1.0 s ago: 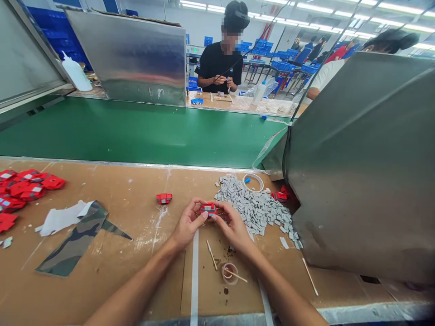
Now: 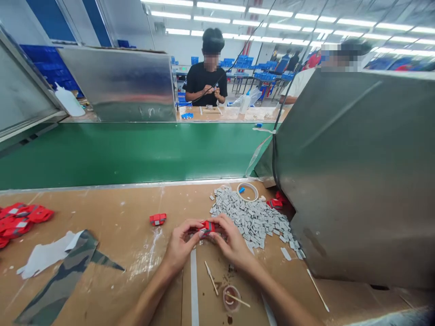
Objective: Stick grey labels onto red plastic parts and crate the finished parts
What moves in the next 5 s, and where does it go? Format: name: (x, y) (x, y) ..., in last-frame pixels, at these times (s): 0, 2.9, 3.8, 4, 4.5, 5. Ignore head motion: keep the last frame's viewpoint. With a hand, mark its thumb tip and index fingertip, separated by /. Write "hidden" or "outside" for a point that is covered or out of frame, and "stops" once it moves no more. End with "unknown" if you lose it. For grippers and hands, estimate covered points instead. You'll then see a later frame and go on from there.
red plastic toy car shell: (158, 219) (185, 228) (203, 240) (200, 243) (202, 239) (205, 239)
wooden glue applicator stick: (237, 300) (237, 300) (236, 287) (244, 292) (225, 229) (211, 232)
left hand: (204, 231)/(205, 227) (191, 232)/(190, 216) (205, 240)/(209, 232) (199, 233)/(205, 236) (207, 243)/(207, 237) (206, 243)/(207, 239)
right hand: (209, 231)/(204, 224) (257, 315)/(252, 286) (244, 289)/(239, 288) (251, 285)/(247, 284) (232, 229)/(231, 230) (213, 231)/(212, 235)

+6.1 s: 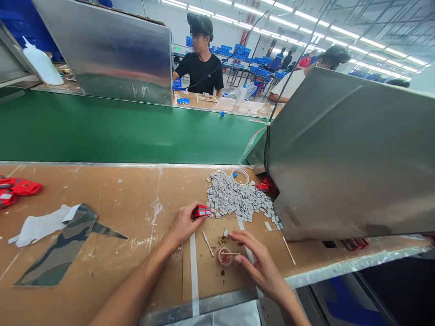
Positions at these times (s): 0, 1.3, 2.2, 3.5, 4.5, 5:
red plastic toy car shell: (202, 212) (208, 217) (207, 219) (213, 208) (213, 213) (364, 272)
left hand: (204, 215)/(205, 211) (208, 221)/(210, 213) (204, 222)/(209, 216) (209, 218)/(214, 210) (209, 216)/(212, 210) unknown
right hand: (234, 247)/(228, 235) (214, 211)/(215, 212) (213, 215)/(215, 222) (212, 215)/(214, 207) (210, 219)/(207, 208) (360, 274)/(357, 265)

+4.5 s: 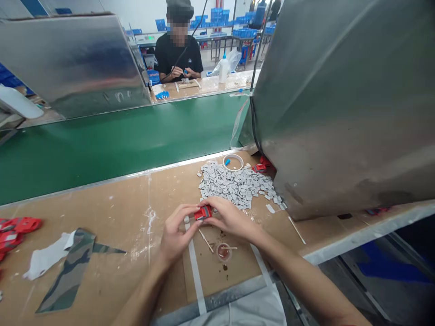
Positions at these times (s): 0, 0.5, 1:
red plastic toy car shell: (204, 213) (391, 250) (386, 210)
right hand: (204, 219)/(198, 208) (384, 254)/(382, 242) (364, 207)/(369, 206)

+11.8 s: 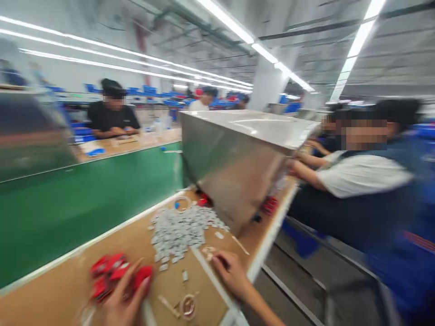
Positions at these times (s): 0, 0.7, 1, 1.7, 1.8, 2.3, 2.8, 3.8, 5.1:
red plastic toy car shell: (142, 278) (153, 279) (151, 278) (149, 281) (149, 282) (152, 278) (151, 282) stops
left hand: (150, 269)/(147, 259) (157, 284)/(157, 270) (156, 285)/(157, 271) (156, 283)/(156, 272) (157, 283)/(156, 272) (158, 284)/(157, 271) (160, 286)/(156, 275) stops
right hand: (210, 256)/(209, 265) (211, 260)/(214, 265) (211, 260)/(215, 266) (213, 261)/(215, 264) (213, 261)/(215, 264) (210, 260)/(214, 265) (211, 259)/(214, 264) (194, 299)/(191, 302) (193, 296)/(193, 299)

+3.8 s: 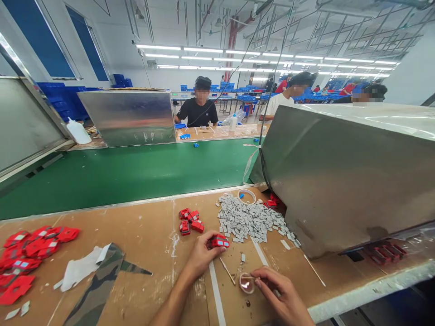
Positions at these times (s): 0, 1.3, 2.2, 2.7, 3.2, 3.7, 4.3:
wooden glue applicator stick: (252, 278) (250, 276) (260, 274) (253, 255) (226, 229) stops
right hand: (255, 279)/(249, 279) (258, 275)/(253, 278) (267, 266)/(261, 272) (261, 246)/(256, 253) (231, 224)/(229, 230) stops

